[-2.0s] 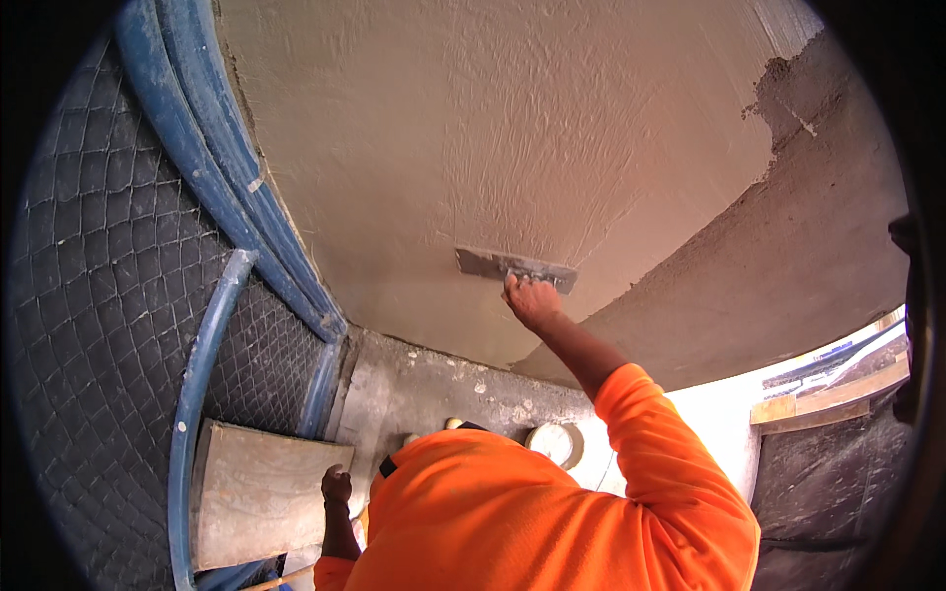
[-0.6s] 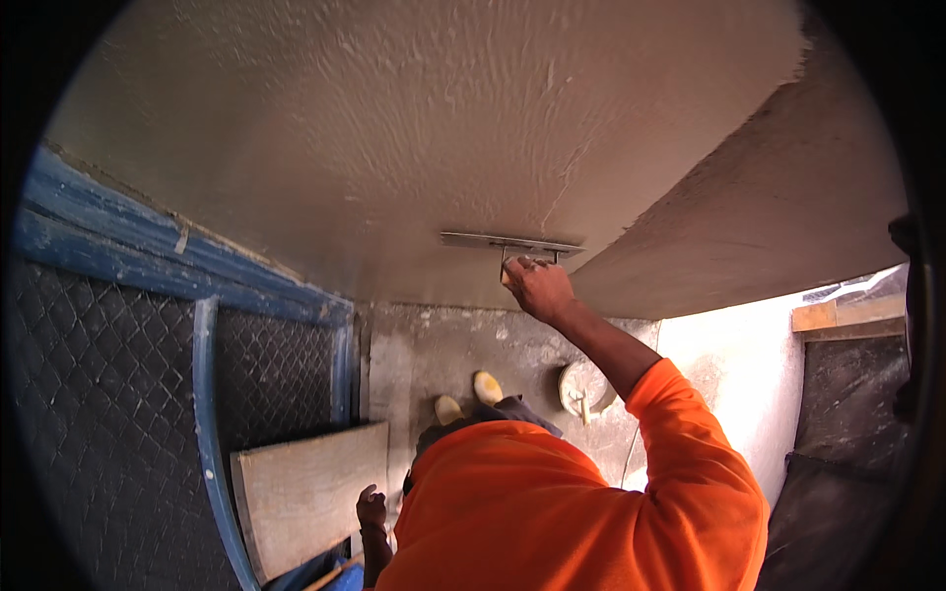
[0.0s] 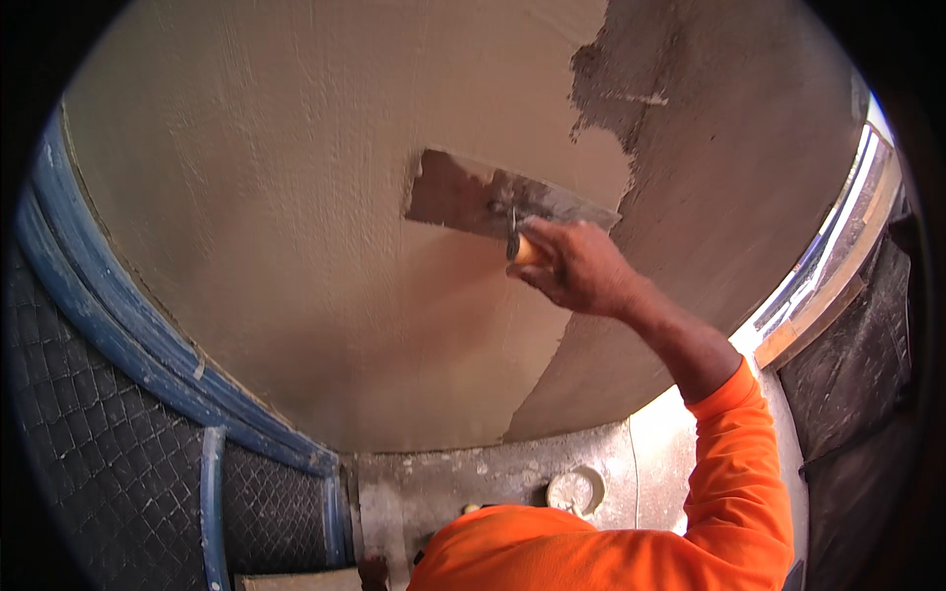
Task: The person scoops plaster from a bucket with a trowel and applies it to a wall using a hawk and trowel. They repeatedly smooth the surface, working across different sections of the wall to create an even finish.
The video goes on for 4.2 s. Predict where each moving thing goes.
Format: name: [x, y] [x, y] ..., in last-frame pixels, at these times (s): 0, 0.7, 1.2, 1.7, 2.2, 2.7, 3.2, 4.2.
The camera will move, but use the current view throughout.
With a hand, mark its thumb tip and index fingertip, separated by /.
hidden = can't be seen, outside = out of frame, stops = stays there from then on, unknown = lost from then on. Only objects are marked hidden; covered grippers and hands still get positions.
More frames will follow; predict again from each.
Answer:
large rectangular finishing trowel: [510, 204] [450, 419] [420, 392] [418, 236] outside outside [469, 408] [458, 541]
left hand: [379, 558]/[380, 555] [400, 576]/[393, 571] outside [370, 550]/[365, 549] [363, 486]/[358, 487] [366, 483]/[362, 487] [433, 487]/[439, 484] [462, 552]/[449, 547]
right hand: [518, 273]/[531, 247] [450, 448]/[456, 430] [420, 423]/[425, 407] [410, 306]/[431, 278] outside unknown

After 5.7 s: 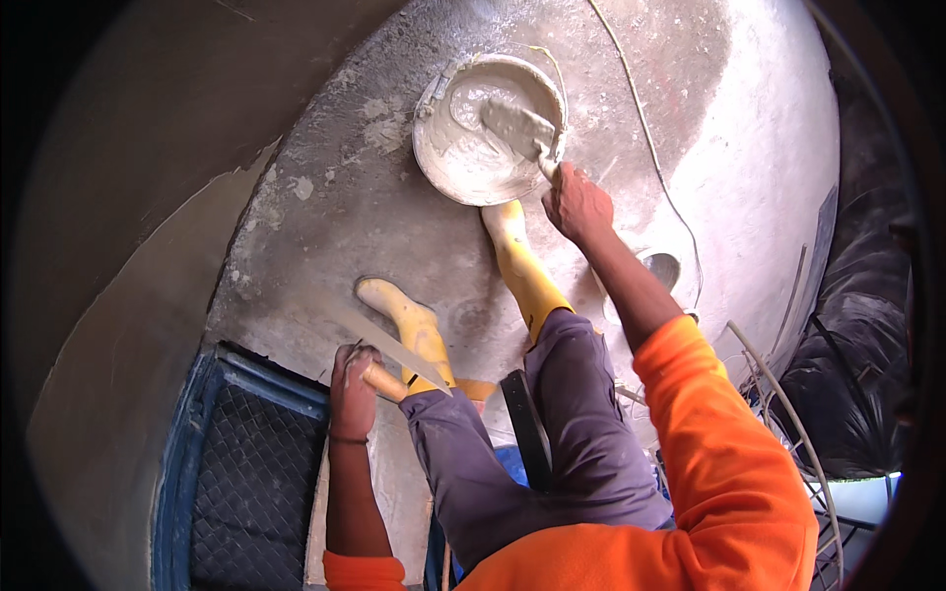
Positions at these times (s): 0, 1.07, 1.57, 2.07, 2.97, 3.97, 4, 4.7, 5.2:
large rectangular finishing trowel: [377, 343] [481, 208] [484, 210] [442, 215] [132, 589] hidden hidden hidden hidden
small plaster-coated scooping trowel: [532, 142] [553, 225] [598, 286] [664, 172] [598, 481] hidden hidden hidden hidden
left hand: [359, 358]/[362, 346] [466, 231]/[466, 205] [477, 242]/[464, 208] [430, 256]/[410, 209] outside unknown
right hand: [554, 188]/[564, 180] [614, 280]/[627, 244] [639, 320]/[670, 294] [645, 270]/[664, 250] [653, 489]/[647, 466] unknown

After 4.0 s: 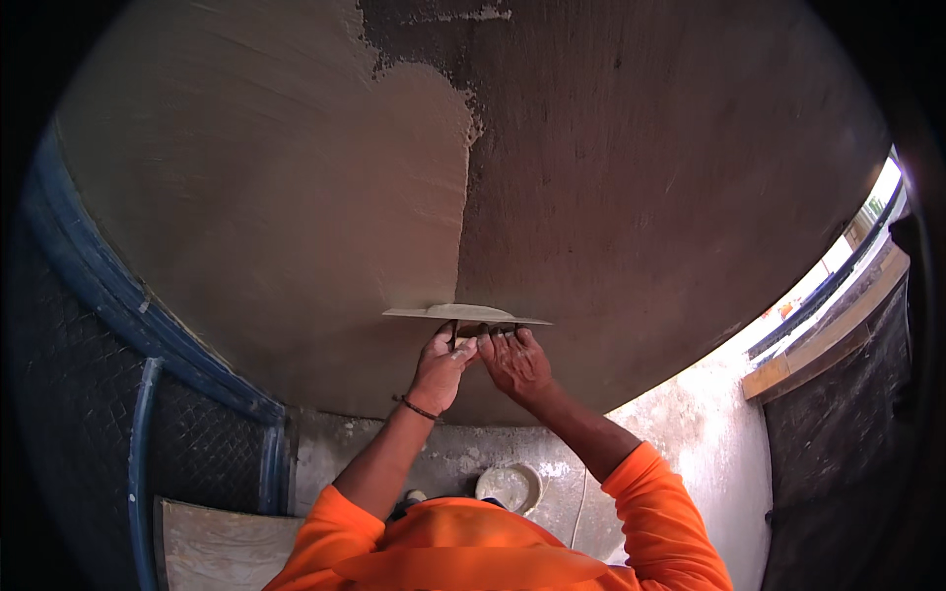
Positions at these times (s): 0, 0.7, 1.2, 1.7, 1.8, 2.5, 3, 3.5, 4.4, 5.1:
large rectangular finishing trowel: [467, 315] outside hidden hidden hidden [432, 131] [468, 337] [511, 244] [444, 194] outside
left hand: [474, 342]/[475, 324] [438, 341]/[411, 301] [359, 408]/[339, 384] [341, 457]/[328, 448] [330, 452]/[320, 444] [344, 438]/[335, 429] [332, 483]/[324, 475] [331, 489]/[323, 481] [346, 493]/[343, 494] [337, 479]/[334, 477]
right hand: [491, 354]/[488, 337] [559, 66]/[578, 49] unknown

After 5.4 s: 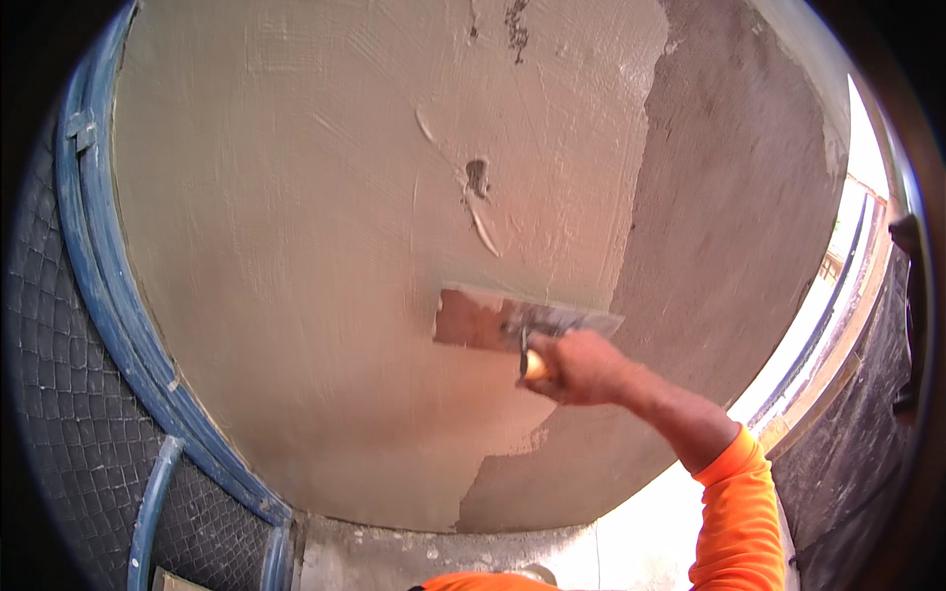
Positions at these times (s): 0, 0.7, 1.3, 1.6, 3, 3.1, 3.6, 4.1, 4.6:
large rectangular finishing trowel: [525, 325] [598, 28] [664, 36] [693, 252] outside outside outside outside outside
small plaster-coated scooping trowel: hidden hidden hidden hidden [540, 590] [548, 590] [580, 587] [573, 590] [593, 560]
white bucket of plaster: [532, 576] [532, 576] [532, 576] [532, 576] [532, 586] [539, 584] [576, 579] stops
left hand: outside [377, 571]/[373, 577] [360, 537]/[362, 535] [407, 540]/[412, 546] outside outside outside outside outside
right hand: [526, 386]/[543, 361] [589, 11]/[598, 36] [646, 4]/[654, 34] [691, 294]/[691, 289] [543, 581]/[545, 587] [552, 577]/[554, 583] [603, 564]/[603, 568] outside [601, 574]/[601, 568]

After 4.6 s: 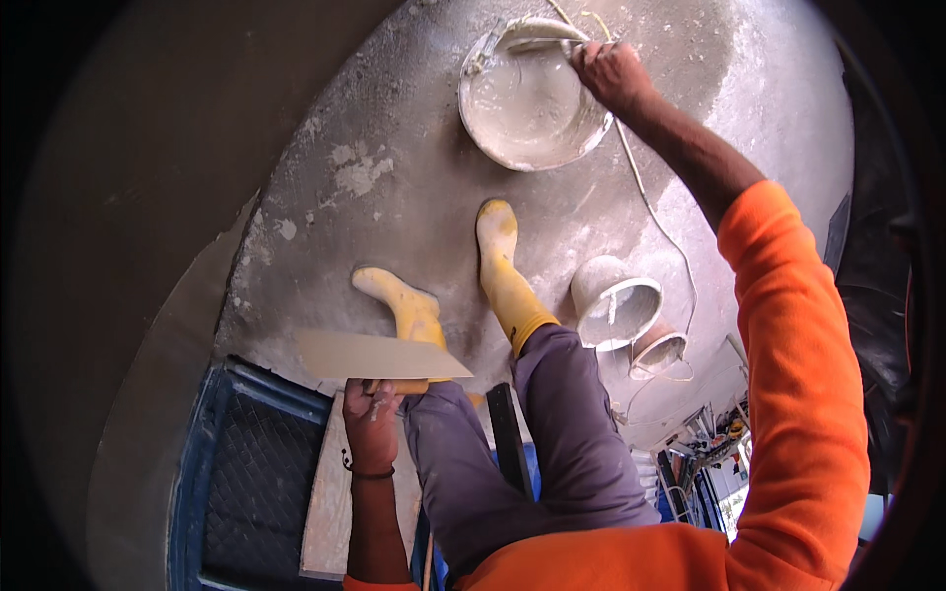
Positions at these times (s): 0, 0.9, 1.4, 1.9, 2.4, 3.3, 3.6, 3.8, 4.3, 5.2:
large rectangular finishing trowel: [378, 356] [366, 291] [402, 166] [534, 152] [498, 140] [183, 534] [96, 498] [81, 417] [69, 514] hidden
small plaster-coated scooping trowel: [550, 41] [549, 114] [541, 115] [624, 202] [764, 189] [559, 277] hidden hidden hidden hidden
left hand: [387, 386]/[372, 362] [361, 318]/[350, 296] [385, 194]/[380, 171] [531, 183]/[517, 141] [487, 165]/[471, 119] [242, 545]/[195, 545] [126, 516]/[101, 492] [128, 433]/[97, 423] [92, 524]/[72, 489] [157, 564]/[137, 526]
right hand: [593, 66]/[583, 48] [543, 129]/[570, 129] [573, 171]/[583, 151] [640, 292]/[669, 264] [689, 271]/[718, 263] [576, 410]/[574, 378] outside outside [128, 564]/[90, 531] unknown

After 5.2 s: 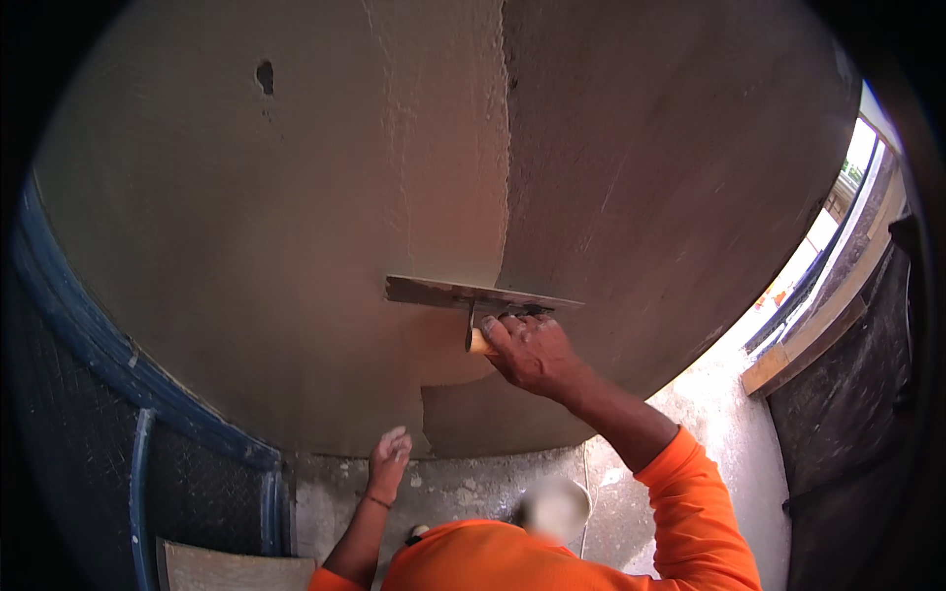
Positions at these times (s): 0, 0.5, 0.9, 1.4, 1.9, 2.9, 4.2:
large rectangular finishing trowel: [480, 298] outside hidden hidden outside hidden [355, 32]
left hand: [408, 442]/[404, 433] [367, 504]/[362, 502] [372, 494]/[367, 492] [370, 506]/[363, 505] [352, 500]/[347, 502] [342, 502]/[347, 503] [353, 530]/[349, 529]
right hand: [489, 348]/[494, 329] [542, 54]/[556, 22] unknown

